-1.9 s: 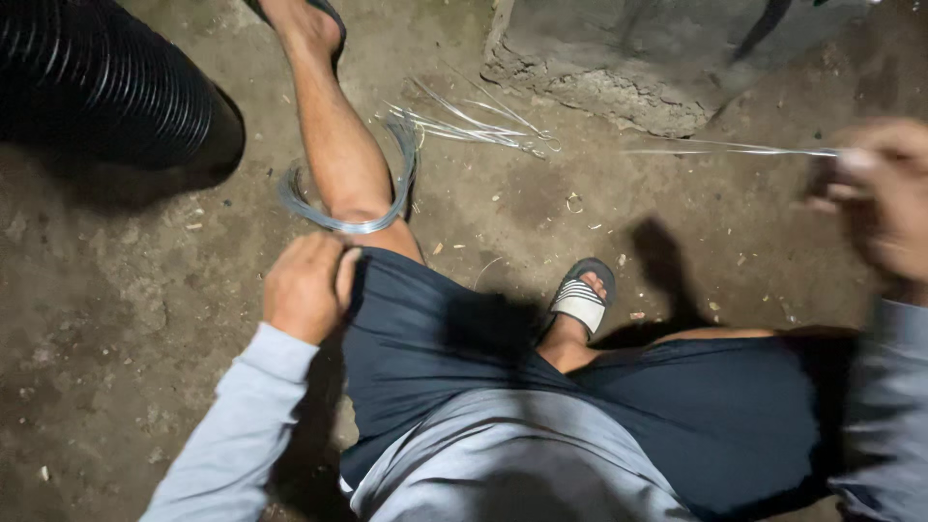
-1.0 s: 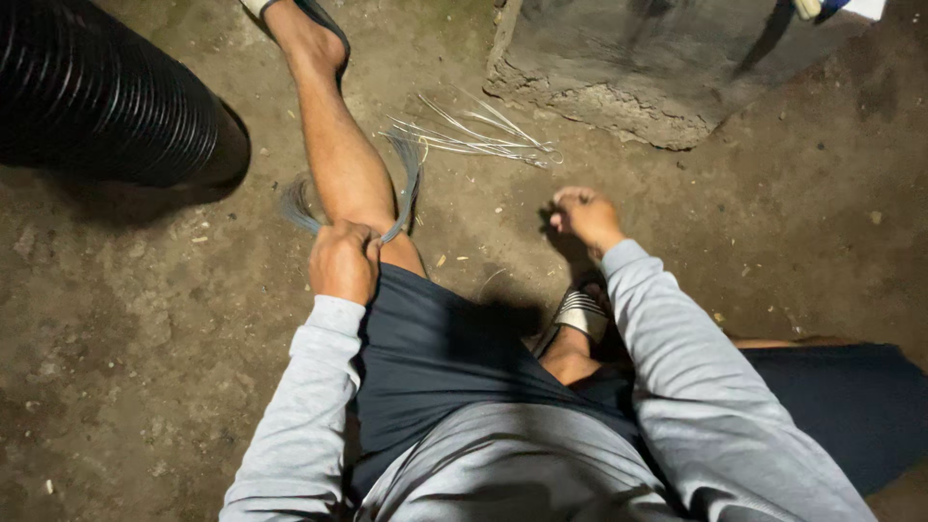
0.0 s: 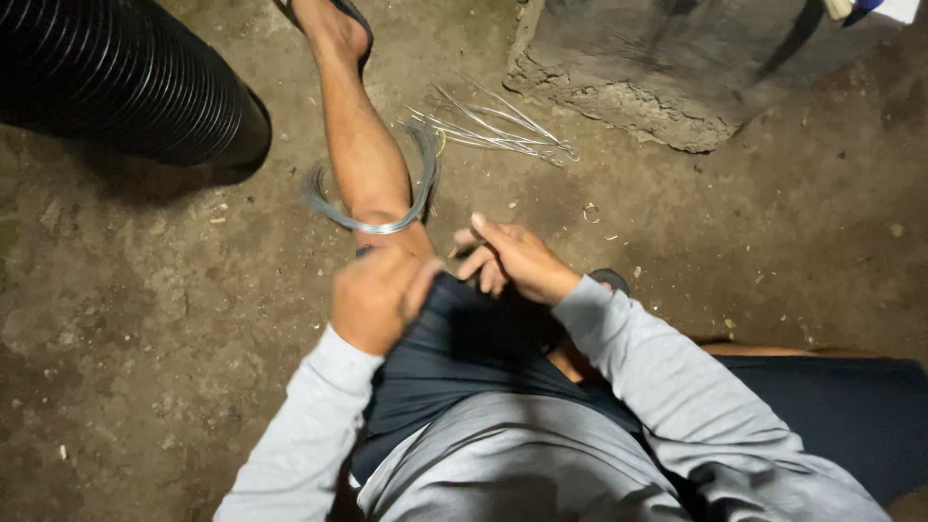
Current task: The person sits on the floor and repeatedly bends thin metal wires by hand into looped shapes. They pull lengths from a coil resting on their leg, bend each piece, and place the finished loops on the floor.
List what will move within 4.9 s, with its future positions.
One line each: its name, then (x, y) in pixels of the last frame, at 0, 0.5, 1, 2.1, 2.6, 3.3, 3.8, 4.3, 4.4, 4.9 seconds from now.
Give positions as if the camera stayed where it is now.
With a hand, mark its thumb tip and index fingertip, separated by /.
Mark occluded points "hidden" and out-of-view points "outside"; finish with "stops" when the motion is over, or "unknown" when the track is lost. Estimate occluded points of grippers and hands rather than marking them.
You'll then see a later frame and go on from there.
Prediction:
thin metal wire: (461, 276) (544, 319) (526, 353) (534, 285) (546, 279) (475, 269) (464, 265) (449, 269) (451, 267) (553, 237)
left hand: (435, 266)/(419, 267) (429, 320)/(422, 313) (341, 233)/(347, 203) (521, 256)/(532, 231) (539, 255)/(542, 239) (405, 188)/(424, 178) (304, 194)/(330, 196) (246, 211)/(272, 218) (251, 213)/(278, 218) (460, 229)/(431, 216)
right hand: (482, 226)/(463, 244) (571, 218)/(558, 197) (582, 251)/(584, 223) (537, 251)/(572, 201) (557, 233)/(569, 213) (485, 283)/(489, 265) (568, 295)/(575, 286) (614, 285)/(618, 286) (617, 284)/(623, 288) (605, 253)/(603, 253)

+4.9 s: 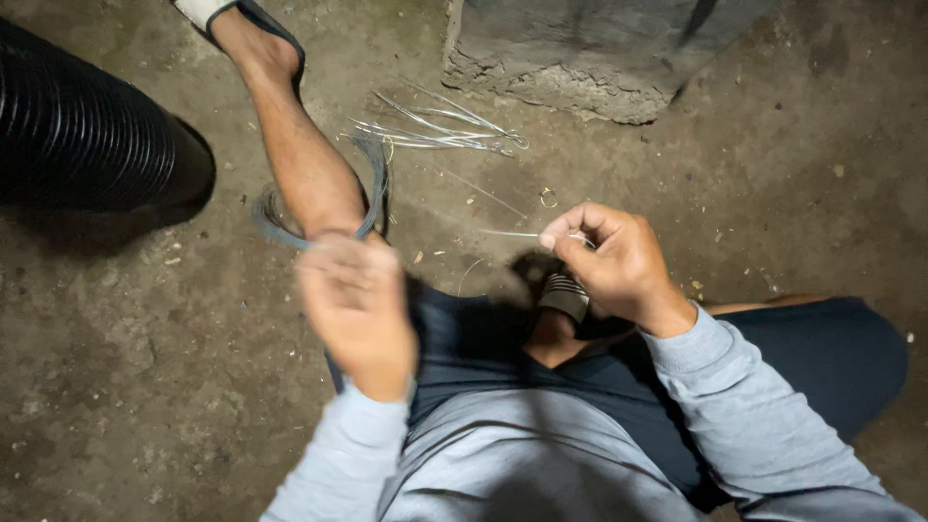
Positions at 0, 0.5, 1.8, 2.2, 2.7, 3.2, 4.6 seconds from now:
thin metal wire: (500, 232) (393, 265) (480, 245) (398, 285) (485, 281) (482, 279) (533, 329)
left hand: (392, 241)/(361, 232) (504, 270)/(504, 261) (507, 294)/(500, 311) (489, 326)/(490, 309) (493, 320)/(493, 340) (492, 335)/(490, 328) (492, 353)/(513, 333)
right hand: (552, 240)/(551, 241) (526, 271)/(525, 277) (534, 343)/(518, 300) (517, 306)/(520, 322) (543, 343)/(515, 323) (522, 319)/(519, 325) (601, 353)/(614, 341)

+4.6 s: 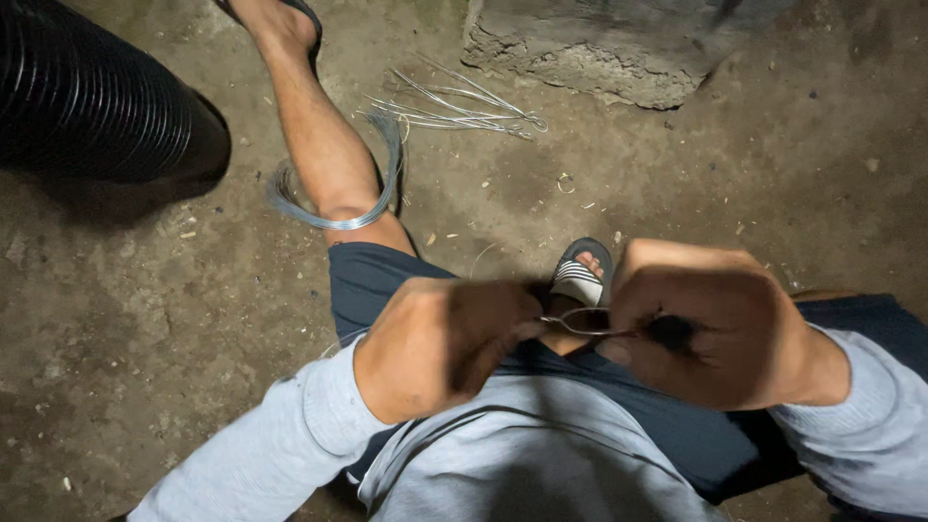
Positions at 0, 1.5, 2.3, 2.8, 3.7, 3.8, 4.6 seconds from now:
thin metal wire: (548, 320) (475, 116) hidden hidden hidden hidden hidden
thin metal wire: hidden hidden hidden hidden (502, 322) (503, 324) (492, 359)
left hand: (505, 343)/(528, 323) (376, 233)/(367, 220) (363, 221)/(356, 213) (344, 229)/(343, 213) (362, 346)/(355, 333) (355, 326)/(350, 316) (330, 223)/(349, 220)
right hand: (617, 348)/(632, 337) (557, 107)/(549, 114) (592, 138)/(605, 117) (534, 182)/(533, 173) (526, 208)/(508, 193) (537, 209)/(519, 181) (503, 295)/(473, 259)

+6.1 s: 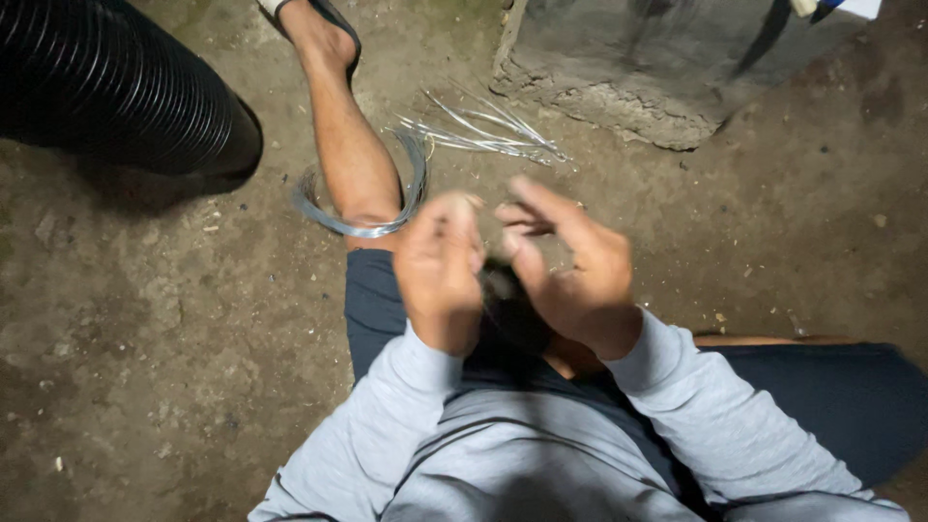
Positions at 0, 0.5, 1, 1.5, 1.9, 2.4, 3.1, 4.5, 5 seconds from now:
thin metal wire: (490, 268) (463, 265) (441, 272) (442, 275) (449, 265) (491, 238) (490, 226) (519, 259) (517, 250)
left hand: (462, 213)/(479, 209) (388, 183)/(409, 175) (241, 221)/(267, 225) (229, 233)/(254, 230) (255, 215)/(284, 220) (542, 287)/(528, 268) (545, 276)/(548, 274) (533, 305)/(537, 293) (534, 316)/(526, 333)
right hand: (514, 240)/(523, 187) (479, 283)/(481, 271) (583, 297)/(595, 288) (610, 300)/(622, 288) (601, 285)/(613, 281) (581, 267)/(583, 270) (575, 284)/(559, 288) (569, 304)/(561, 310) (554, 326)/(556, 317)

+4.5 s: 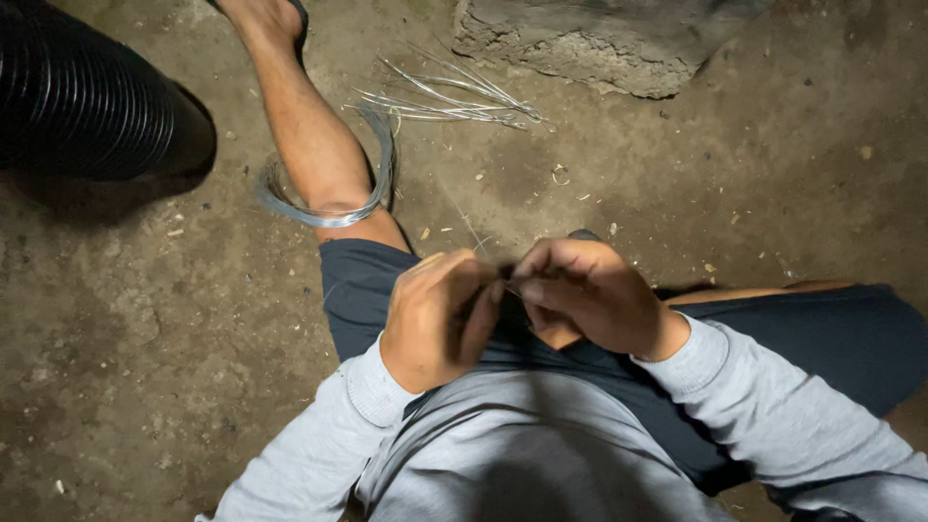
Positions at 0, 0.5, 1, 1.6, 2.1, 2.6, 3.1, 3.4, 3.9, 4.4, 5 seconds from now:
thin metal wire: (476, 244) (474, 234) (476, 243) (472, 258) (484, 292) (499, 301) (450, 352) (518, 331) (521, 245) (517, 105) (444, 88)
left hand: (493, 291)/(494, 279) (497, 301)/(492, 319) (486, 311)/(490, 296) (485, 322)/(483, 318) (488, 331)/(488, 349) (486, 326)/(490, 267) (507, 371)/(514, 346) (440, 357)/(440, 339) (357, 304)/(353, 304) (292, 218)/(291, 210) (356, 220)/(352, 211)
right hand: (533, 285)/(526, 291) (519, 309)/(521, 299) (525, 313)/(526, 316) (511, 319)/(510, 321) (525, 359)/(513, 343) (556, 353)/(519, 314) (579, 394)/(604, 382) (721, 313)/(738, 321) (708, 196)/(711, 216) (649, 106)/(647, 108) (562, 138)/(555, 143)

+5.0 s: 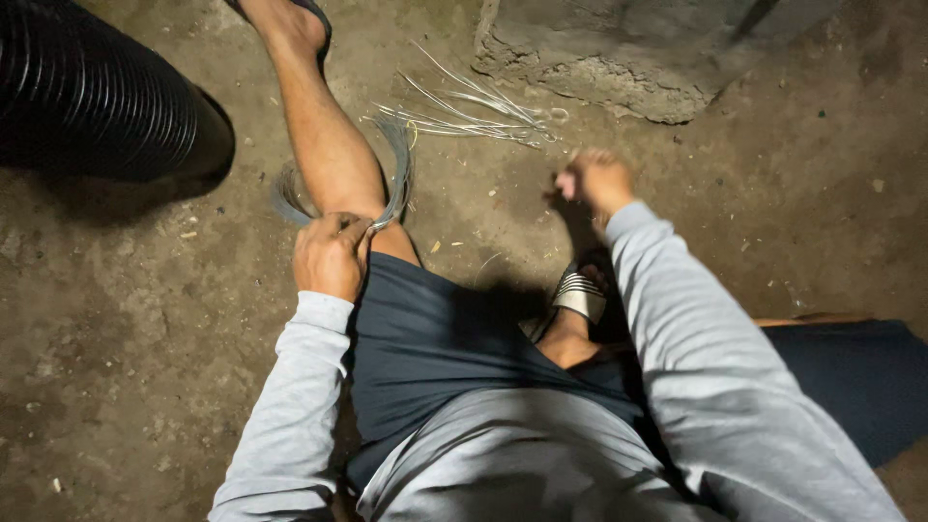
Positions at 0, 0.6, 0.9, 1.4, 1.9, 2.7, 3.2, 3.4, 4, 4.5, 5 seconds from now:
thin metal wire: hidden (482, 284) (530, 317) (508, 355) (507, 377) (476, 355) (450, 283) (437, 279) (428, 298) (474, 256) (447, 274)
left hand: (370, 230)/(367, 221) (449, 312)/(440, 309) (394, 315)/(391, 301) (310, 252)/(320, 220) (332, 237)/(348, 223) (404, 224)/(422, 216) (366, 205)/(381, 196) (306, 225)/(322, 220) (194, 276)/(231, 270) (268, 234)/(275, 205) (544, 287)/(536, 262)
right hand: (575, 157)/(568, 161) (482, 218)/(467, 202) (573, 200)/(559, 176) (563, 242)/(559, 218) (516, 304)/(493, 289) (490, 278)/(485, 255) (480, 295)/(484, 286) (520, 302)/(523, 291) (586, 304)/(600, 288) (584, 269)/(583, 271) (563, 275)/(559, 276)

